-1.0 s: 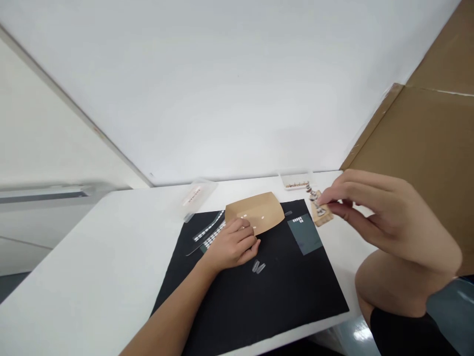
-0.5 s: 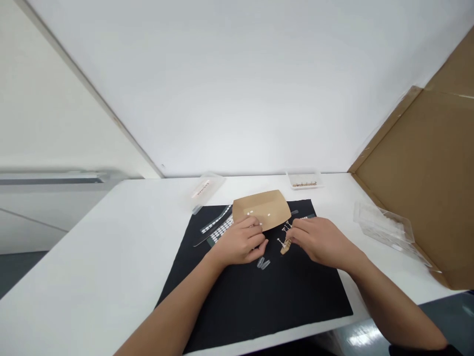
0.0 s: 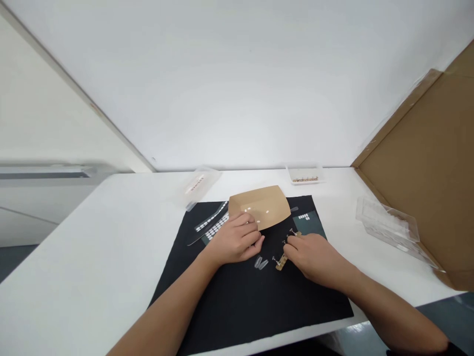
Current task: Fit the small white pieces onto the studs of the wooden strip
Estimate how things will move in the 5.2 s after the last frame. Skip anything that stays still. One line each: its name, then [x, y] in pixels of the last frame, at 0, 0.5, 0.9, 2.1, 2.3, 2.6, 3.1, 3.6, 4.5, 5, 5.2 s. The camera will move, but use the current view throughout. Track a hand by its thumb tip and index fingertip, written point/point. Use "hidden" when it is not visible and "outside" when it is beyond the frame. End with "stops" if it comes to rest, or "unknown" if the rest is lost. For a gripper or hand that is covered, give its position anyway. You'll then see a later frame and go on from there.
wooden strip with metal studs: [285, 256] [287, 258] hidden [288, 261] [287, 262] [287, 262] [286, 263] [286, 262] [283, 252] [280, 241] [280, 244]
left hand: [262, 236]/[257, 242] [263, 236]/[259, 242] [263, 236]/[259, 242] [264, 238]/[259, 244] [264, 238]/[259, 243] [264, 238]/[259, 244] [264, 238]/[259, 243] [265, 238]/[260, 244] [265, 239]/[260, 245] [269, 247]/[267, 242] [271, 250]/[268, 242]

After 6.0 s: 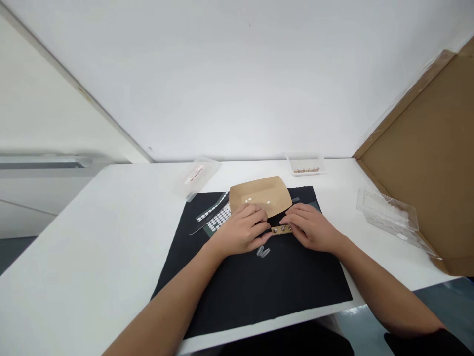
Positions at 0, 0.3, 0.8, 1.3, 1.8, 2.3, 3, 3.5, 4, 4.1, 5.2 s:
right hand: [292, 225]/[281, 225] [288, 230]/[280, 230] [284, 231]/[280, 231] [283, 231]/[280, 230] [283, 231]/[280, 231] [283, 231]/[280, 231] [284, 230]/[281, 231] [283, 230]/[280, 229] [285, 229]/[282, 230] [286, 228]/[282, 229] [292, 231]/[290, 230]

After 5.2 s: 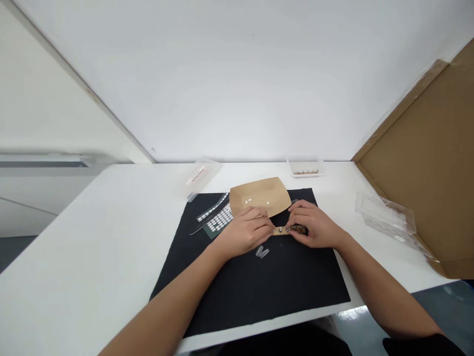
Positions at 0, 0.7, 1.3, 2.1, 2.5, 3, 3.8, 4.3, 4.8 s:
small metal stud: [281, 229] [281, 229] [281, 229] [281, 229] [281, 229] [279, 230] [274, 216] [264, 205] [274, 217]
left hand: [272, 233]/[275, 232] [272, 232]/[275, 231] [272, 234]/[275, 232] [271, 232]/[273, 232] [272, 232]/[274, 233] [273, 232]/[277, 228] [269, 218]/[268, 219] [259, 206]/[258, 209] [268, 216]/[270, 216]
right hand: [291, 232]/[289, 231] [289, 230]/[289, 230] [289, 233]/[286, 229] [286, 236]/[284, 229] [286, 236]/[284, 230] [286, 236]/[283, 231] [286, 235]/[282, 221] [291, 217]/[285, 203] [290, 220]/[283, 208]

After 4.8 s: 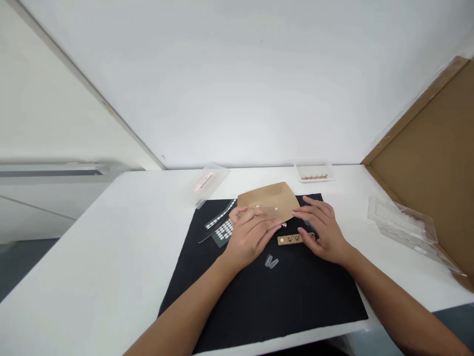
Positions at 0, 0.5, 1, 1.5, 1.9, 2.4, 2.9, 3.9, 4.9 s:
small metal stud: [284, 225] [295, 243] [290, 245] [291, 245] [295, 245] [294, 240] [294, 242] stops
left hand: [277, 225]/[280, 225] [289, 245]/[291, 242] [289, 249]/[289, 245] [290, 249]/[289, 246] [288, 244]/[291, 242] [286, 241]/[293, 239] [287, 241]/[291, 246] [290, 244]/[288, 250] [288, 247]/[291, 250]
right hand: [301, 228]/[292, 216] [293, 243]/[290, 238] [292, 247]/[290, 242] [294, 247]/[290, 241] [291, 244]/[291, 244] [296, 240]/[291, 242] [298, 242]/[292, 244] [296, 244]/[294, 253] [296, 243]/[294, 246]

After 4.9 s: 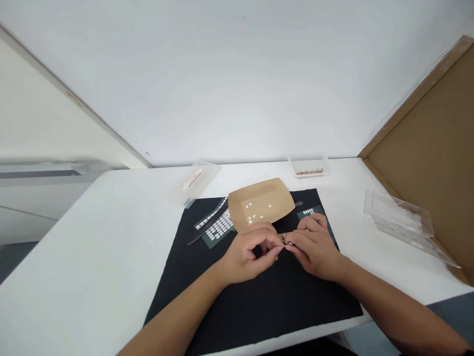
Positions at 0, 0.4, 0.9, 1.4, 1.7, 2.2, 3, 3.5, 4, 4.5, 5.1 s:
left hand: [280, 248]/[283, 251] [279, 252]/[280, 254] [283, 247]/[276, 250] [281, 252]/[280, 250] [282, 257]/[279, 253] [280, 251]/[281, 253] [274, 243]/[275, 249] [277, 245]/[278, 247] [278, 239]/[276, 242] [278, 237]/[273, 242] [266, 223]/[261, 230]

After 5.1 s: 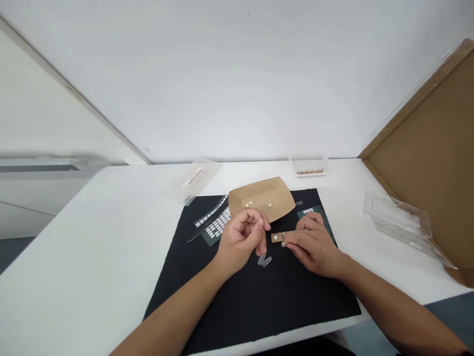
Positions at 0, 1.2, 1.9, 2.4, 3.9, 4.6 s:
small metal stud: [284, 243] [285, 240] [289, 236] [288, 241] [284, 253] [284, 256]
left hand: [267, 221]/[262, 229] [266, 217]/[262, 216] [260, 216]/[267, 206] [285, 248]/[287, 240] [280, 263]/[271, 264] [279, 265]/[276, 264]
right hand: [290, 241]/[284, 241] [292, 239]/[286, 238] [293, 234]/[286, 235] [292, 240]/[286, 246] [284, 252]/[285, 254] [286, 254]/[285, 255]

